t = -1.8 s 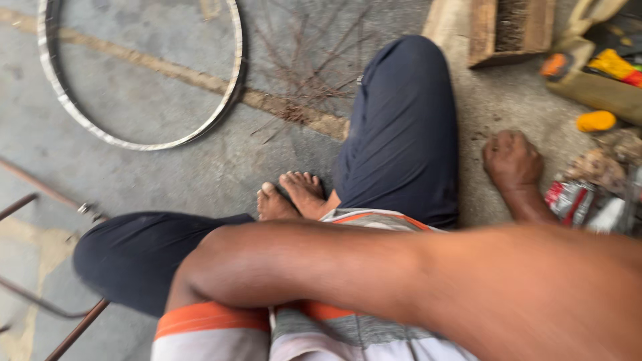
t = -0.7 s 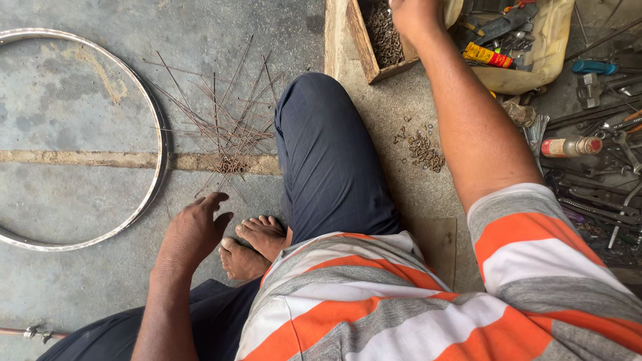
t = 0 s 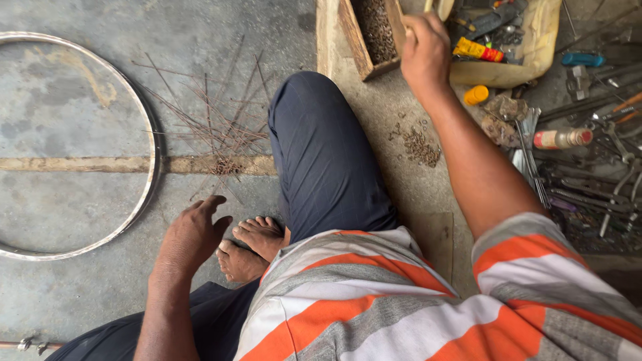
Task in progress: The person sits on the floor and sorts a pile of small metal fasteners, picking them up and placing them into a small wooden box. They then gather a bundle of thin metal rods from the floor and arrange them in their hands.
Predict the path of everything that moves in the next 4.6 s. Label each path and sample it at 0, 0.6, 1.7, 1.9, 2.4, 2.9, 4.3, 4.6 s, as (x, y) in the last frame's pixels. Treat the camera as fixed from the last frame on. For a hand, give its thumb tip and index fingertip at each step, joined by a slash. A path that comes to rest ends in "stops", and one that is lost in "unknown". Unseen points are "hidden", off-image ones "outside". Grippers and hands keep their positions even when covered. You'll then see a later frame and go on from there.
pile of small metal fasteners: (419, 146) (396, 135) (405, 147) (399, 149) (403, 151) (408, 154) (426, 159) (426, 159)
right hand: (409, 42)/(404, 29) (384, 137)/(416, 111) (416, 138)/(412, 128) (405, 125)/(399, 110) (390, 148)/(390, 140) (395, 157)/(419, 129) (417, 55)/(423, 61) unknown

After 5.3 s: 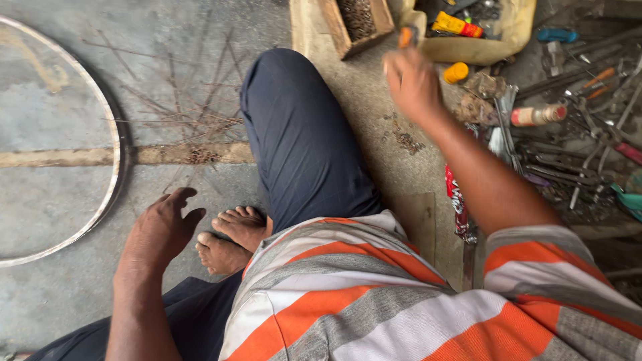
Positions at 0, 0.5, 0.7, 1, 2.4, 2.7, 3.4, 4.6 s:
pile of small metal fasteners: (406, 140) (389, 131) hidden hidden hidden (390, 132) (400, 142) (400, 142)
right hand: (390, 67)/(391, 60) (380, 135)/(409, 110) (370, 133)/(381, 111) (391, 139)/(390, 130) (388, 128)/(390, 123) (385, 127)/(388, 124) (384, 97)/(390, 97) (407, 157)/(395, 137)

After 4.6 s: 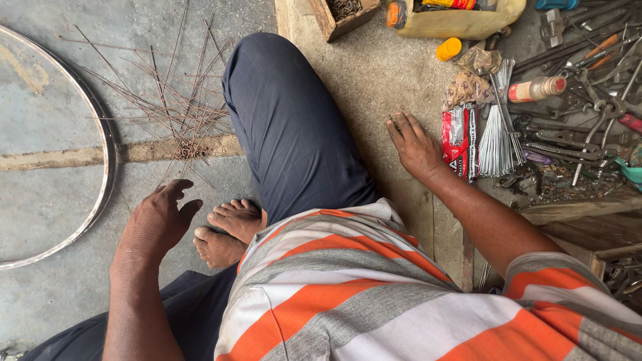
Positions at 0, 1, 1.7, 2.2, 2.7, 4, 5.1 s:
pile of small metal fasteners: (395, 125) (395, 125) (395, 125) (395, 125) (387, 123) (384, 140) (384, 140)
right hand: (403, 140)/(390, 121) outside (405, 138)/(411, 112) (414, 109)/(407, 99) (400, 148)/(389, 130) (393, 125)/(397, 121) (391, 132)/(391, 126)

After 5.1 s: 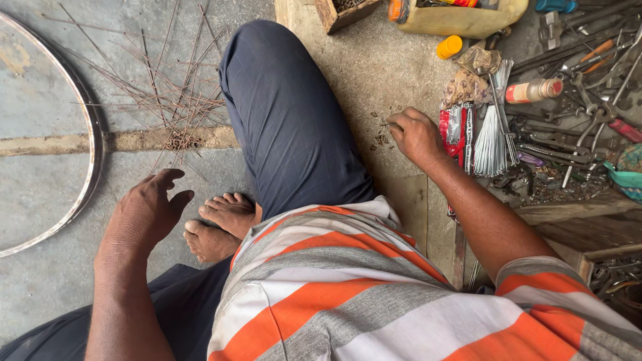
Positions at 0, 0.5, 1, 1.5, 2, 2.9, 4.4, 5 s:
left hand: (190, 193)/(179, 175) (190, 194)/(177, 176) (188, 193)/(178, 174) (191, 194)/(179, 174) (191, 194)/(180, 175) (189, 192)/(176, 174) (195, 195)/(185, 176) (201, 187)/(189, 167)
right hand: (390, 129)/(390, 123) (393, 125)/(390, 124) (390, 153)/(394, 134) (379, 151)/(381, 128) (384, 142)/(381, 133) (380, 3)/outside (426, 130)/(433, 128) (573, 164)/(576, 163)

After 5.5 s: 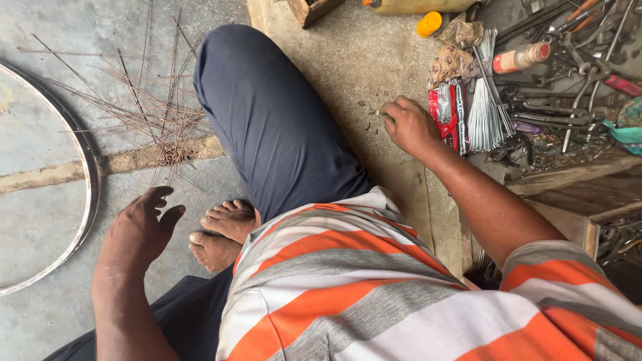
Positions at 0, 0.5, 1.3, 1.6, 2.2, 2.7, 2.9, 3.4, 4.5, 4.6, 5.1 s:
left hand: (181, 209)/(167, 191) (180, 210)/(164, 193) (178, 209)/(165, 191) (177, 212)/(164, 194) (176, 212)/(162, 194) (174, 214)/(159, 198) (173, 213)/(158, 197) (176, 212)/(162, 194) (170, 216)/(156, 197) stops
right hand: (383, 120)/(382, 112) (370, 119)/(375, 116) (506, 133)/(513, 124) (383, 124)/(380, 112) (377, 123)/(377, 118) (356, 16)/(359, 15) (369, 42)/(369, 41) (379, 105)/(380, 103) (353, 18)/(357, 13) (353, 101)/(358, 89) (362, 114)/(359, 108)

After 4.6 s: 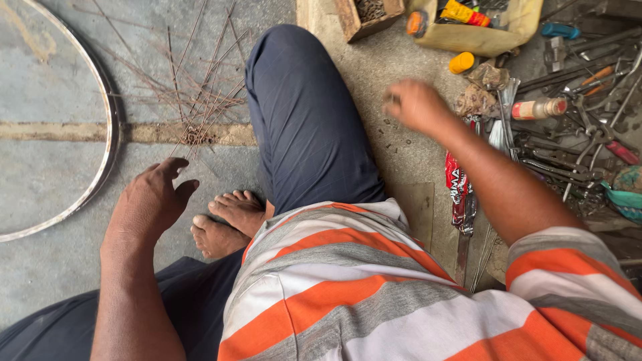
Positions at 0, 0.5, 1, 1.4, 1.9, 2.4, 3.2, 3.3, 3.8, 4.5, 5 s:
left hand: (196, 184)/(184, 164) (197, 186)/(184, 166) (199, 186)/(187, 167) (201, 182)/(189, 165) (202, 185)/(190, 167) (202, 184)/(191, 165) (205, 186)/(195, 168) (205, 187)/(193, 168) (205, 186)/(194, 168) (231, 147)/(222, 126) (223, 158)/(213, 137)
right hand: (384, 109)/(390, 98) (387, 124)/(386, 117) (398, 30)/(405, 19) (397, 146)/(400, 132) (392, 140)/(392, 135) (415, 85)/(415, 80) (406, 120)/(406, 116) (405, 123)/(406, 119) (401, 126)/(404, 123) (381, 52)/(386, 51) (390, 12)/(390, 13)

